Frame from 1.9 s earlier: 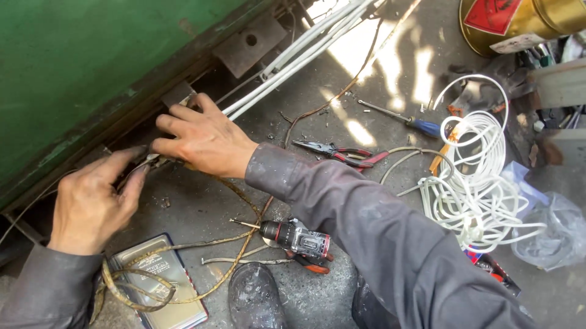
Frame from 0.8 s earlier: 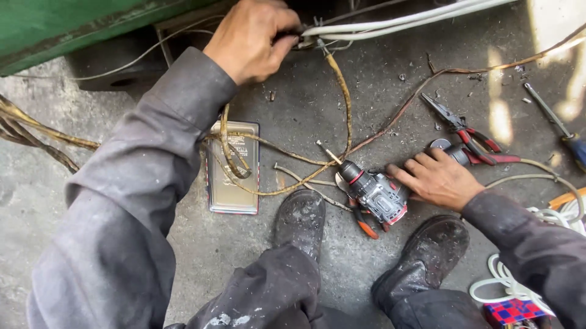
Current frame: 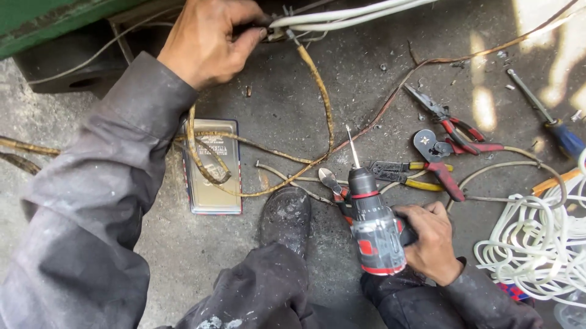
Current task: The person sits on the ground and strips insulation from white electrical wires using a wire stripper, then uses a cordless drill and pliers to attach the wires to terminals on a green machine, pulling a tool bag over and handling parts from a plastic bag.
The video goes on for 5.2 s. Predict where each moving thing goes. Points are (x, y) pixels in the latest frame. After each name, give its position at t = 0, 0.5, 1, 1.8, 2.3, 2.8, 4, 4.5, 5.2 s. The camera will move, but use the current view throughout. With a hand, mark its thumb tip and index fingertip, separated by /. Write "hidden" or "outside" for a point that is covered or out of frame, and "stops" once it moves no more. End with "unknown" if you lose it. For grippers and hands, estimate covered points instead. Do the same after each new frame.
cordless drill: (380, 233) (374, 251) (389, 250) (331, 218) (319, 159) (315, 159) (314, 159) (311, 157) (309, 156)
yellowed sleeved cable: (197, 160) (196, 162) (198, 162) (201, 164) stops
right hand: (386, 238)/(395, 209) (376, 251)/(389, 219) (384, 242)/(395, 209) (345, 203)/(339, 174) (341, 152)/(309, 136) (337, 150)/(307, 133) (338, 149)/(304, 133) (334, 145)/(301, 128) (331, 149)/(302, 128)

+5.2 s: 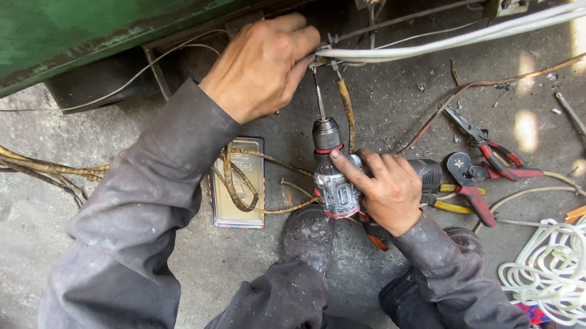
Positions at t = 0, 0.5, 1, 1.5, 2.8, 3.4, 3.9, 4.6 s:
cordless drill: (339, 183) (344, 187) (349, 188) (350, 186) (372, 216) outside (557, 243) (582, 211)
yellowed sleeved cable: (231, 187) (227, 186) (208, 180) (228, 177) (267, 130) (267, 130) (267, 130) hidden
left hand: (306, 61)/(304, 49) (307, 58)/(307, 42) (305, 49)/(299, 47) (318, 49)/(311, 33) (308, 30)/(302, 22) (358, 209)/(371, 183) (324, 181)/(313, 183) (364, 234)/(382, 224)
right hand: (361, 173)/(333, 153) (364, 176)/(341, 153) (375, 171)/(376, 170) (370, 171)/(348, 148) (394, 205)/(360, 198) outside/(510, 306) (573, 264)/(585, 235) outside

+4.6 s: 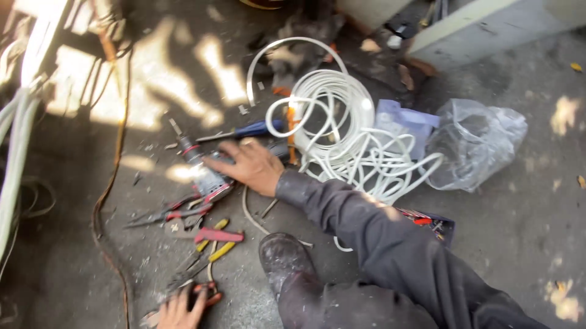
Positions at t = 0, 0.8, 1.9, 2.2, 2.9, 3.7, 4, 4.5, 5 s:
cordless drill: (211, 172) (244, 161) stops
plastic bag of cable ties: hidden hidden outside outside hidden hidden outside (372, 16) (297, 51)
left hand: (202, 307)/(203, 286) (169, 292)/(157, 269) (148, 212)/(140, 176) (131, 226)/(134, 202) (266, 144)/(259, 132) outside outside/(366, 2) (326, 79)/(322, 68) (254, 90)/(234, 60)
right hand: (237, 165)/(205, 159) (325, 234)/(319, 218) (465, 41)/(462, 32) outside outside unknown

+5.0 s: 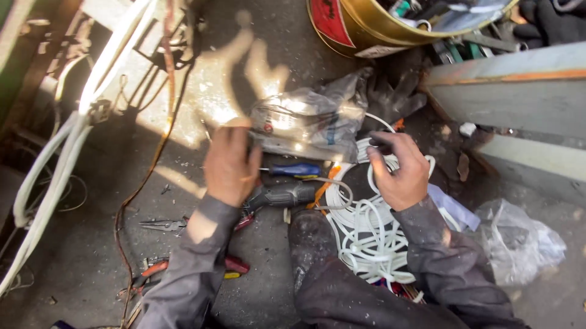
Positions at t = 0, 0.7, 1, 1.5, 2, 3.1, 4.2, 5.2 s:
plastic bag of cable ties: (307, 121) (281, 128) (275, 124) (275, 126) (243, 104) stops
white cable tie: hidden hidden hidden hidden (406, 243) (232, 187) (117, 123) (65, 88)
left hand: (260, 149)/(245, 123) (240, 107)/(241, 102) (232, 108)/(233, 109) (227, 105)/(232, 108) (196, 97)/(155, 79) (85, 108)/(86, 106) (37, 94)/(40, 78) (49, 99)/(46, 79)
right hand: (372, 149)/(375, 136) (339, 98)/(328, 88) (318, 89)/(321, 87) (322, 112)/(320, 103) (403, 146)/(391, 153) (188, 133)/(186, 131) (78, 93)/(70, 83) (81, 94)/(90, 108)

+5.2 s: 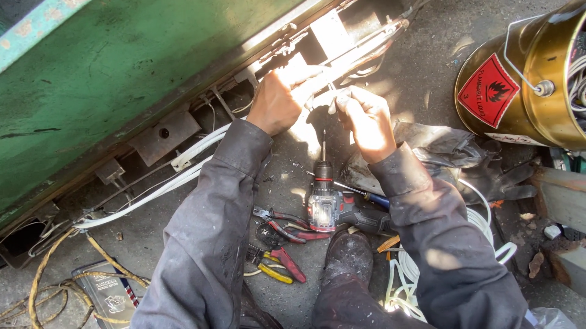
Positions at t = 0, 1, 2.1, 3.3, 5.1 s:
white cable tie: (331, 88) (332, 89) (323, 97) hidden hidden
left hand: (314, 88)/(319, 73) (313, 91)/(320, 76) (305, 94)/(307, 88) (291, 95)/(288, 89) (334, 87)/(331, 76)
right hand: (343, 100)/(335, 110) (341, 95)/(334, 107) (351, 98)/(351, 100) (362, 184)/(365, 172) (229, 258)/(215, 245)

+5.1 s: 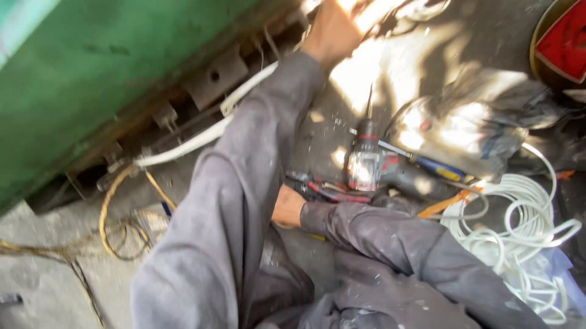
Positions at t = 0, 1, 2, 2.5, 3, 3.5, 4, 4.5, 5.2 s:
orange-handled cutting pliers: hidden (380, 126) (385, 67) (385, 71) (318, 188) (390, 221) stops
plastic bag of cable ties: (462, 123) (462, 123) (462, 123) (462, 123) (462, 123) (462, 123) (494, 85) (502, 84) outside
left hand: (383, 14)/outside outside outside outside (365, 19)/(365, 16) (367, 149)/(358, 136) (493, 46)/(472, 51) (446, 120)/(443, 58) unknown
right hand: (265, 212)/(252, 200) (357, 140)/(352, 129) (373, 62)/(346, 69) (371, 60)/(349, 67) (315, 208)/(319, 188) (440, 183)/(440, 173) (485, 153)/(501, 132) (487, 125)/(498, 99) outside/(504, 254)

